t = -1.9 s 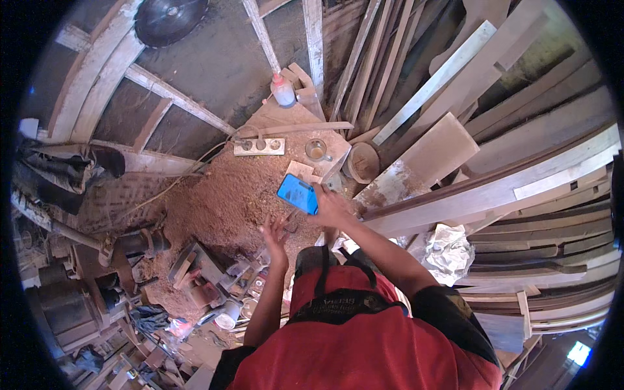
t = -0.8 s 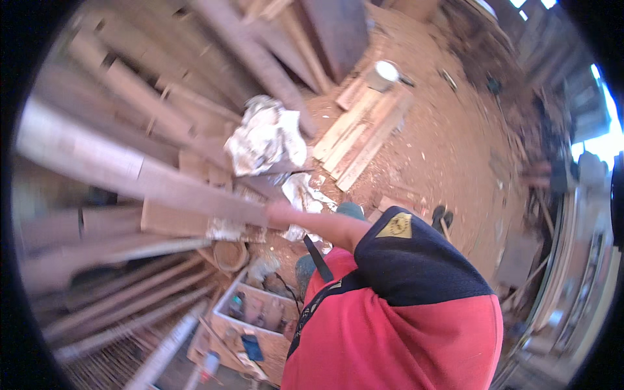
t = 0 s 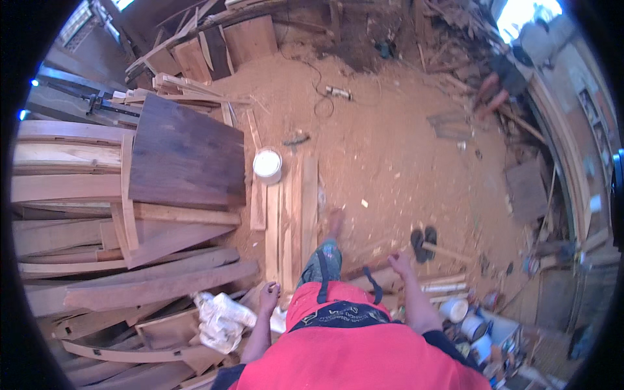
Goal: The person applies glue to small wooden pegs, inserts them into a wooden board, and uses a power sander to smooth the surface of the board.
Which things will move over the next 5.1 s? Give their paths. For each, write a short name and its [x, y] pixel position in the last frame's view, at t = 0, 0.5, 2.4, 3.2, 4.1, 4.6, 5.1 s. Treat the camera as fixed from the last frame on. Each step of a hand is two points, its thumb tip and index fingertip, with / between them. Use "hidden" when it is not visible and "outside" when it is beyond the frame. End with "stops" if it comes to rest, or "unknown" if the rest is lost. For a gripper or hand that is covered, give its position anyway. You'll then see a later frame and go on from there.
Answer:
dark metal chisel: hidden hidden [215, 2] [224, 44] outside outside outside
left hand: [278, 284]/[276, 283] [321, 105]/[316, 106] [211, 10]/[214, 14] [226, 44]/[228, 46] outside outside outside
right hand: [389, 257]/[393, 254] [403, 175]/[401, 178] outside [232, 5]/[233, 3] outside outside outside

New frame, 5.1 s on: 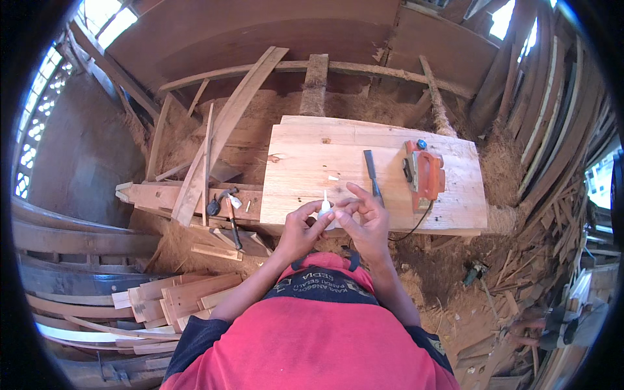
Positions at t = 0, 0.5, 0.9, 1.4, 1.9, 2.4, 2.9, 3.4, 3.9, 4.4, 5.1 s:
dark metal chisel: [373, 177] [373, 177] [373, 177] [373, 177] [373, 177] [373, 177] [374, 178] [345, 241] [337, 248] [334, 246] [382, 202]
small white glue bottle with nozzle: [326, 210] [329, 221] [330, 220] [331, 222] [330, 227] [333, 229] [315, 239] [328, 242] [330, 246] [331, 248] [310, 241]
left hand: [331, 216]/[331, 207] [332, 227]/[331, 219] [335, 229]/[332, 218] [334, 230]/[332, 219] [334, 233]/[329, 222] [332, 235]/[329, 224] [318, 238]/[318, 232] [328, 235]/[330, 235] [326, 236]/[328, 239] [325, 237]/[328, 239] [306, 242]/[303, 231]
right hand: [339, 216]/[359, 179] [338, 223]/[363, 185] [336, 231]/[350, 194] [336, 227]/[350, 191] [337, 225]/[353, 193] [332, 230]/[348, 195] [373, 200]/[383, 193] [359, 264]/[360, 247] [347, 274]/[347, 257] [339, 270]/[341, 253] [379, 233]/[386, 221]

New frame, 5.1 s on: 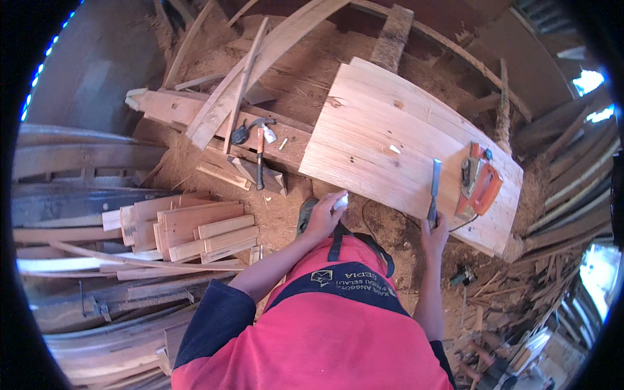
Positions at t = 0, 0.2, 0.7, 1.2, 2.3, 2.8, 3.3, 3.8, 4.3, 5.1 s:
dark metal chisel: [434, 193] [439, 170] stops
small white glue bottle with nozzle: [341, 202] [332, 174] [337, 169] hidden [324, 139] stops
left hand: [344, 208]/[345, 195] [335, 180]/[334, 170] [334, 174]/[333, 163] [333, 191]/[332, 173] [333, 142]/[329, 136] [336, 138]/[331, 130] [336, 138]/[332, 127] [265, 119]/[261, 117] [271, 126]/[268, 125] [389, 105]/[388, 97]
right hand: [420, 223]/[429, 213] [428, 193]/[438, 186] [305, 117]/[303, 111] [255, 124]/[251, 124] [397, 113]/[398, 107] [384, 118]/[397, 103] [393, 117]/[404, 103] [419, 177]/[427, 169] [412, 194]/[420, 188] [400, 177]/[408, 171]

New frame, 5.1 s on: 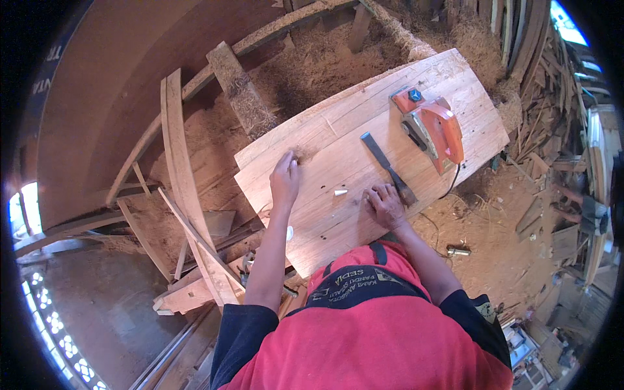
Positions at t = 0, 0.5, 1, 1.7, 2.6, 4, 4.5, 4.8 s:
left hand: [298, 162]/[291, 152] [324, 168]/[295, 151] stops
right hand: [368, 202]/[369, 191] [365, 201]/[368, 191] [366, 200]/[367, 191] [365, 201]/[368, 191] [365, 200]/[367, 191] [365, 200]/[368, 190] [348, 189]/[349, 172] [308, 175]/[312, 144]

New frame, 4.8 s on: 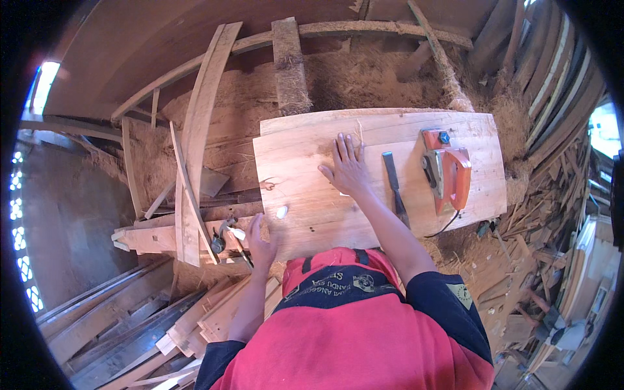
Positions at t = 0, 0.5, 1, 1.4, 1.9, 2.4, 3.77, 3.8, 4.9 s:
small white glue bottle with nozzle: [282, 212] [282, 213] [307, 196] [351, 164] [340, 152] [339, 152] [336, 149] [336, 149] [342, 149]
left hand: [269, 228]/[257, 214] [290, 219]/[280, 208] [309, 201]/[305, 192] [318, 192]/[312, 181] [306, 208]/[299, 195] stops
right hand: [322, 167]/[337, 141] [315, 168]/[325, 141] [322, 201]/[319, 186] [352, 166]/[349, 160] [340, 152]/[343, 152] [337, 153]/[342, 152] [335, 148]/[340, 148] [335, 148]/[340, 148] [341, 147]/[346, 149]

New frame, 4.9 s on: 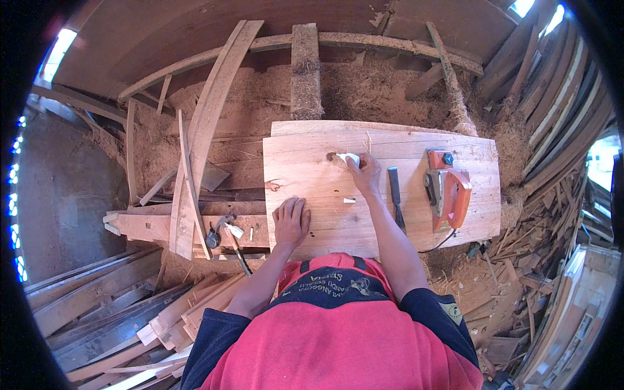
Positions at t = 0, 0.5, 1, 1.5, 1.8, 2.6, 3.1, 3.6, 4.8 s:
small white glue bottle with nozzle: [350, 159] [351, 160] [352, 161] [352, 164] [349, 163] [348, 163] [345, 161] [378, 179] [366, 184]
right hand: [348, 157]/[352, 160] [349, 160]/[355, 162] [350, 160]/[356, 163] [350, 163]/[357, 166] [347, 163]/[354, 165] [345, 162]/[352, 163] [345, 160]/[351, 164] [378, 183]/[381, 179] [367, 189]/[369, 184]

